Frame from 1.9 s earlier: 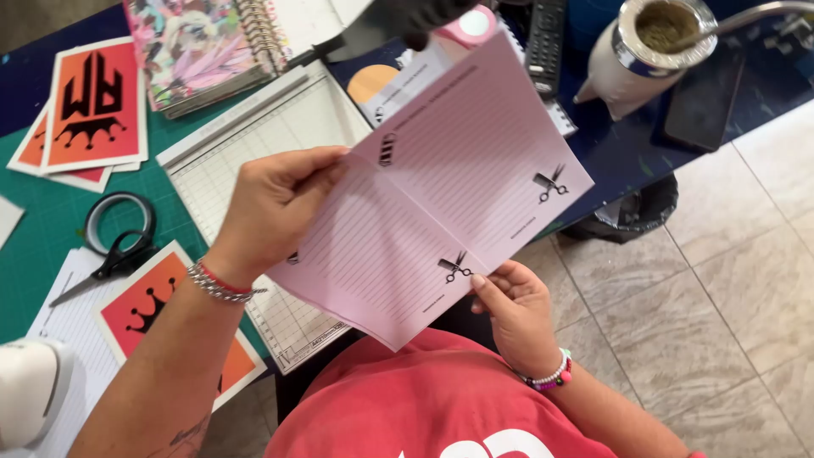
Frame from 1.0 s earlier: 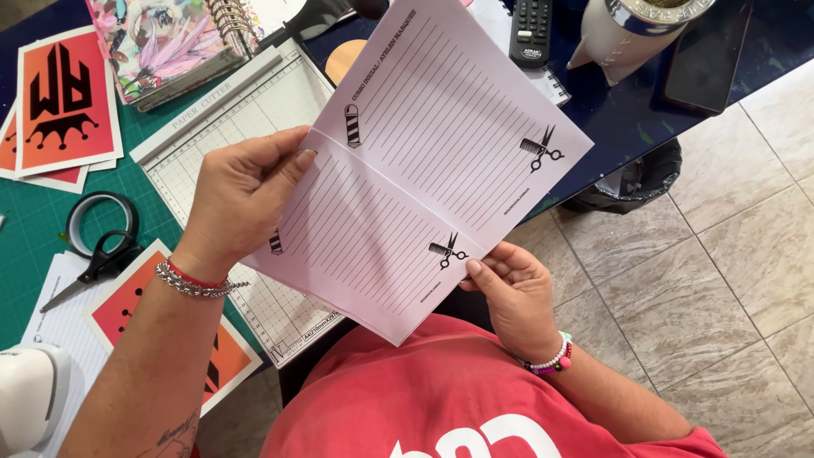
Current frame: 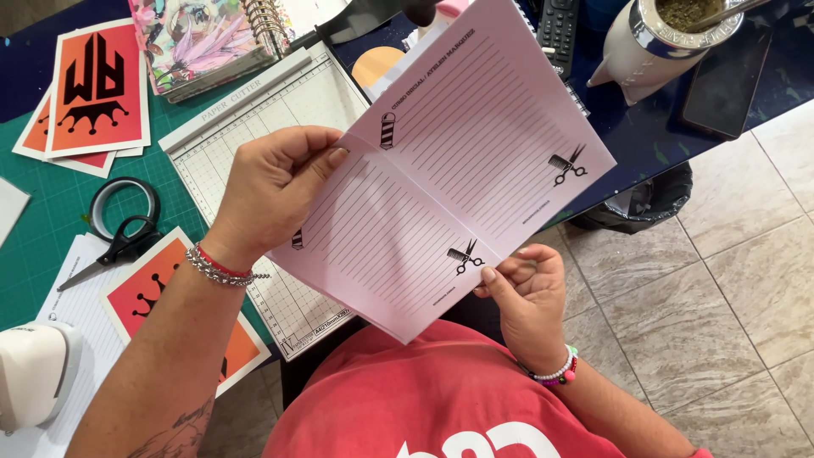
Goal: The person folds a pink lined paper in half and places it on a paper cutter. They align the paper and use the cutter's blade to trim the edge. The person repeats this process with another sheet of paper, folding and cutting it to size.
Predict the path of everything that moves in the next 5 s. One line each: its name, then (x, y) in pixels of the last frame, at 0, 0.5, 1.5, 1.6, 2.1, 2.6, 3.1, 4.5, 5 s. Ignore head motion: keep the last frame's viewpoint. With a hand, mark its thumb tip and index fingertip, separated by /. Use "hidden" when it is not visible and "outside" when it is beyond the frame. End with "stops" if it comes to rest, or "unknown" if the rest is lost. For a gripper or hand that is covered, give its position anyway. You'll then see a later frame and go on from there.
stack of pink lined sheets: (443, 178) (459, 177) (469, 178) (465, 177) (423, 194) (431, 185) (439, 184) (472, 184) (470, 184)
left hand: (342, 150)/(350, 142) (342, 158)/(349, 150) (341, 177)/(349, 160) (341, 170)/(351, 153) (348, 151)/(355, 141) (350, 149)/(356, 138) (337, 144)/(341, 137) (362, 169)/(370, 141) (353, 164)/(370, 145)
right hand: (493, 271)/(522, 252) (484, 275)/(499, 259) (493, 263)/(499, 260) (491, 260)/(496, 258) (473, 257)/(480, 249) (478, 259)/(503, 261) (479, 264)/(512, 269) (482, 270)/(485, 263) (477, 275)/(481, 264)

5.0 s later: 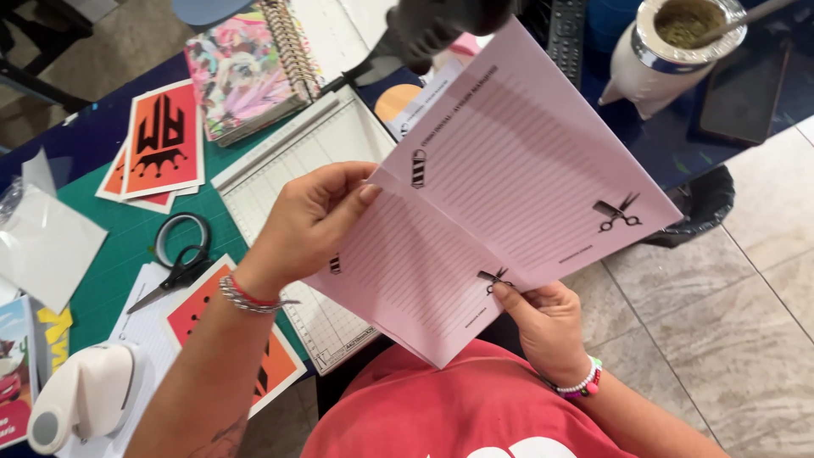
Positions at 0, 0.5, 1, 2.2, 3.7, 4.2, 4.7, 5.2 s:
stack of pink lined sheets: (483, 204) (499, 202) (479, 206) (464, 218) (486, 194) (499, 186) (428, 232) (429, 241)
left hand: (373, 190)/(388, 174) (390, 235)/(388, 238) (363, 244)/(376, 245) (357, 252)/(356, 255) (389, 231)/(399, 229) (348, 217)/(363, 232) (369, 203)/(401, 206) (342, 275)/(338, 261)
right hand: (498, 291)/(502, 280) (502, 291)/(515, 273) (518, 293)/(547, 278) (531, 294)/(540, 297) (506, 282)/(502, 271) (531, 273)/(539, 264) (424, 202)/(408, 191) (448, 190)/(432, 180)

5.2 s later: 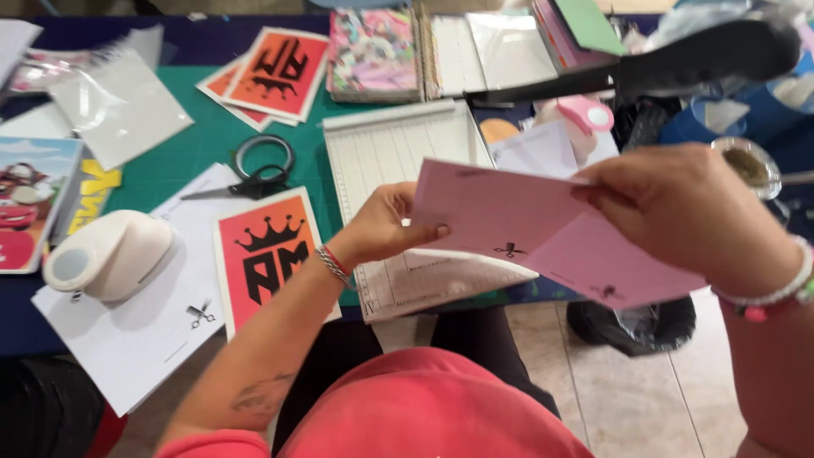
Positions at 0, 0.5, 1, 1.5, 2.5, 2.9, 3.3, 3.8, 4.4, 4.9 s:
stack of pink lined sheets: (547, 229) (534, 240) (515, 239) (488, 230) (486, 232) (539, 262) (524, 235) (503, 203) (516, 198) (516, 193)
left hand: (447, 233)/(446, 221) (441, 246)/(442, 234) (442, 256)/(447, 237) (441, 251)/(442, 230) (442, 250)/(440, 237) (438, 249)/(442, 237) (453, 221)/(456, 202) (446, 196)/(439, 195) (453, 190)/(448, 189) (454, 187)/(447, 186)
right hand: (592, 192)/(574, 183) (580, 208)/(565, 203) (580, 220)/(563, 216) (565, 224)/(554, 220) (563, 224)/(573, 238) (583, 222)/(570, 222) (566, 187)/(560, 153) (573, 257)/(568, 237) (569, 259)/(568, 243) (554, 254)/(550, 239)

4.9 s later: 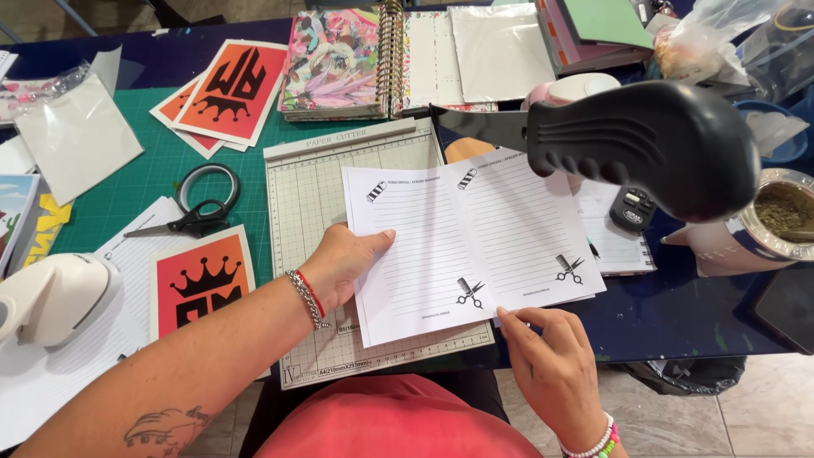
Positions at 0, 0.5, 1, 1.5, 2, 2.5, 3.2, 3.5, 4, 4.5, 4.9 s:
stack of pink lined sheets: (468, 244) (466, 242) (464, 246) (464, 246) (459, 235) (460, 236) (459, 233) (460, 233) (451, 237) stops
paper cutter's black-handled blade arm: (553, 135) (553, 135) (553, 135) (536, 182) (508, 294) (508, 296) (507, 294) (505, 293) (503, 302) stops
left hand: (395, 235)/(395, 230) (394, 232)/(391, 227) (394, 234)/(392, 227) (391, 233)/(383, 229) (391, 231)/(389, 223) (391, 229)/(391, 225) (391, 228)/(390, 222) (392, 229)/(393, 222) (390, 229)/(394, 228) (388, 230)/(392, 230) (385, 222)/(342, 182)
right hand: (510, 324)/(500, 309) (523, 327)/(516, 318) (544, 313)/(546, 301) (600, 270)/(660, 135) (559, 413)/(585, 415) (555, 414)/(576, 418) (555, 413)/(579, 421) (545, 425)/(589, 420) (452, 402)/(483, 317) (447, 389)/(478, 316) (449, 386)/(478, 318)

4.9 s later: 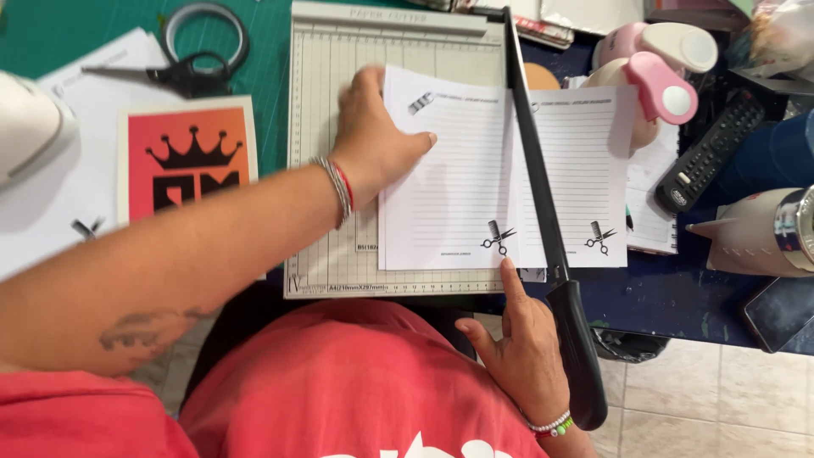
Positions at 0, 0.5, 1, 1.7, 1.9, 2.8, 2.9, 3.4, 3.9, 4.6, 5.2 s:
stack of pink lined sheets: (506, 178) (514, 188) (510, 182) (506, 189) (505, 185) (506, 181) (506, 181) (507, 184) (506, 183) (505, 186) (443, 192)
paper cutter's black-handled blade arm: (556, 254) (556, 254) (556, 254) (558, 246) (554, 251) (545, 252) (543, 253) (539, 251) (541, 244) (533, 247) (541, 263)
left hand: (436, 140)/(396, 76) (516, 231)/(517, 120) (511, 238)/(516, 116) (503, 247)/(514, 117) (505, 247)/(513, 115) (505, 253)/(511, 121) (504, 254)/(510, 123) (506, 255)/(509, 124) (507, 256)/(514, 120) (506, 253)/(510, 123) (509, 249)/(514, 123)
right hand: (462, 326)/(510, 265) (459, 324)/(510, 269) (464, 321)/(511, 267) (515, 354)/(576, 285) (541, 340)/(582, 280) (547, 339)/(571, 285) (544, 338)/(566, 287) (533, 336)/(555, 291) (538, 334)/(561, 286) (526, 332)/(547, 293) (537, 343)/(564, 298)

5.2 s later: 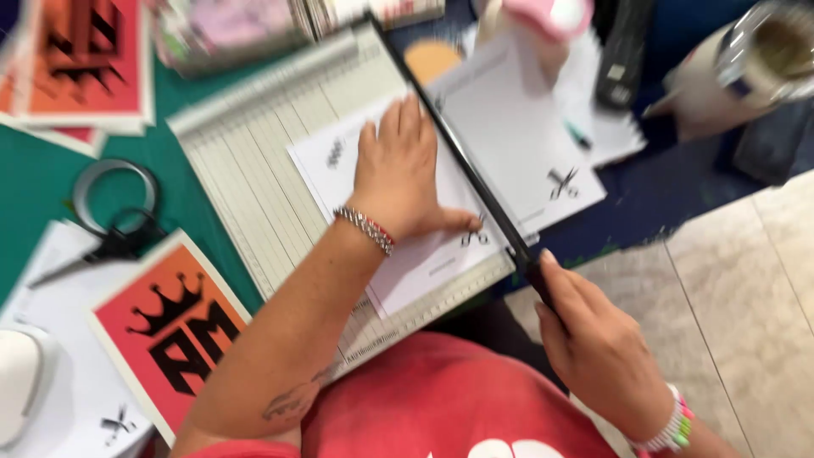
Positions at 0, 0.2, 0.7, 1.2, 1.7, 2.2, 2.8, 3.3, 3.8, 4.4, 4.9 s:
stack of pink lined sheets: (397, 210) (395, 210) (401, 209) (450, 283) (346, 276) (355, 328) (325, 273) (323, 276) (330, 284) (363, 321) (350, 215)
paper cutter's black-handled blade arm: (511, 238) (540, 240) (546, 213) stops
left hand: (483, 228)/(425, 112) (481, 227)/(425, 112) (461, 207)/(426, 115) (461, 269)/(467, 191) (271, 325)/(280, 301) (282, 331)/(289, 296) (279, 339)/(287, 296) (263, 338)/(284, 322) (274, 340)/(284, 319) (281, 353)/(295, 312) (298, 363)/(283, 297)
right hand: (546, 308)/(548, 259) (590, 327)/(594, 266) (523, 242)/(524, 210) (513, 296)/(524, 248) (426, 261)/(428, 247) (398, 294)/(389, 262) (392, 274)/(387, 237) (399, 286)/(389, 247) (402, 286)/(395, 254) (391, 279)/(382, 263) (391, 234)/(392, 226)

